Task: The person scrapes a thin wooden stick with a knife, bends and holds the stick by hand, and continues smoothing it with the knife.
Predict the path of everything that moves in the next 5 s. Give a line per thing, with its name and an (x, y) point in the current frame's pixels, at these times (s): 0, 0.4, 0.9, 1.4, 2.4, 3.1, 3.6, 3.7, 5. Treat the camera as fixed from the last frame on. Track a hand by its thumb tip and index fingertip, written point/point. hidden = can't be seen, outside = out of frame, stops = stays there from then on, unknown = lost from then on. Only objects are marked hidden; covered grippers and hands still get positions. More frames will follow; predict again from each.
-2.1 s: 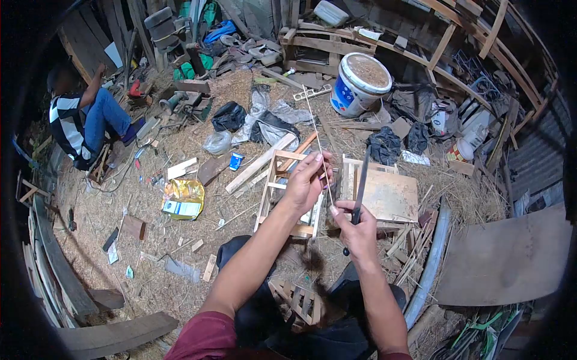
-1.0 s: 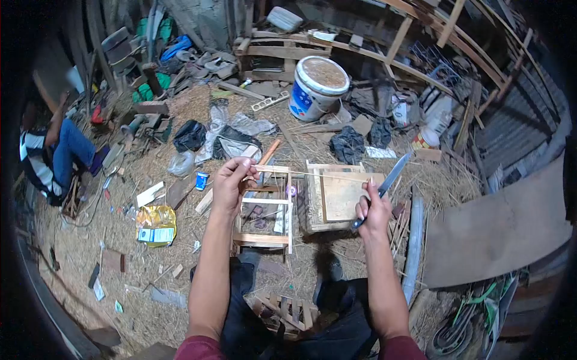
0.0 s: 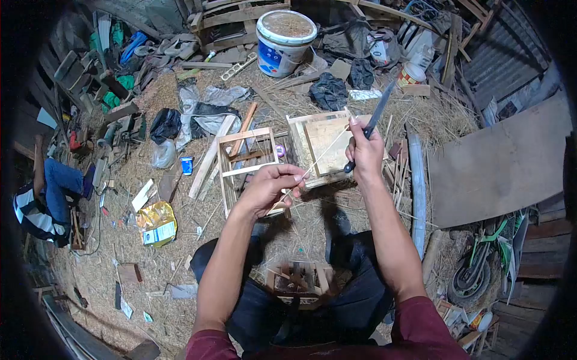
thin wooden stick: (313, 166) (294, 187) (244, 124) (257, 118) (403, 234) (374, 262) (407, 241) (397, 247) (368, 259)
black-handled knife: (371, 124) (381, 128) (318, 147) (334, 135) (385, 255) (400, 251) (385, 261) (391, 255) (407, 255)
left hand: (300, 178)/(305, 177) (299, 170)/(304, 167) (262, 143)/(263, 139) (270, 144)/(270, 139) (373, 254)/(373, 256) (339, 289)/(340, 288) (376, 260)/(372, 260) (364, 270)/(360, 271) (336, 289)/(335, 292)
right hand: (355, 119)/(352, 126) (368, 119)/(365, 123) (300, 165)/(300, 165) (339, 142)/(332, 130) (387, 272)/(390, 251) (397, 267)/(405, 245) (386, 278)/(390, 255) (391, 272)/(398, 250) (407, 268)/(419, 247)

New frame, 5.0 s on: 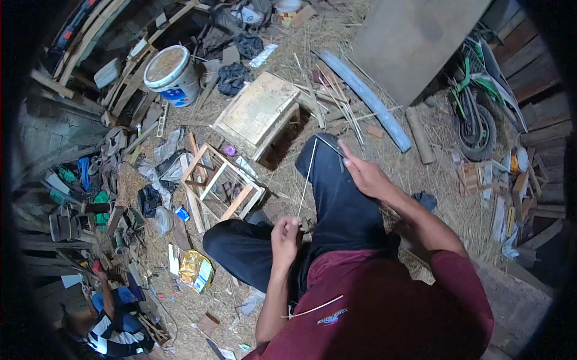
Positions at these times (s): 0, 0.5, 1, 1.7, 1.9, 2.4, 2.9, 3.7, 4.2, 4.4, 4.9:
thin wooden stick: (307, 180) (322, 145) (312, 177) (311, 192) (304, 169) (327, 152) (320, 141) (326, 146) (320, 186) (299, 192) (321, 145)
black-handled knife: (339, 153) (321, 169) (323, 159) (337, 146) (332, 141) (324, 161) (318, 169) (322, 167) (334, 152) (344, 155) (314, 171)
left hand: (296, 219)/(301, 222) (308, 181)/(309, 183) (300, 212)/(304, 215) (297, 229)/(302, 235) (294, 208)/(299, 214) (314, 188)/(319, 193) (308, 178)/(312, 183) (315, 179)/(320, 186) (308, 219)/(314, 227) (289, 228)/(295, 236) (309, 176)/(313, 182)
right hand: (349, 163)/(345, 140) (333, 181)/(320, 160) (336, 173)/(322, 152) (343, 154)/(334, 135) (343, 154)/(333, 133) (339, 172)/(324, 153) (334, 177)/(317, 159) (338, 175)/(322, 155) (346, 163)/(335, 144) (353, 160)/(344, 144) (329, 179)/(312, 163)

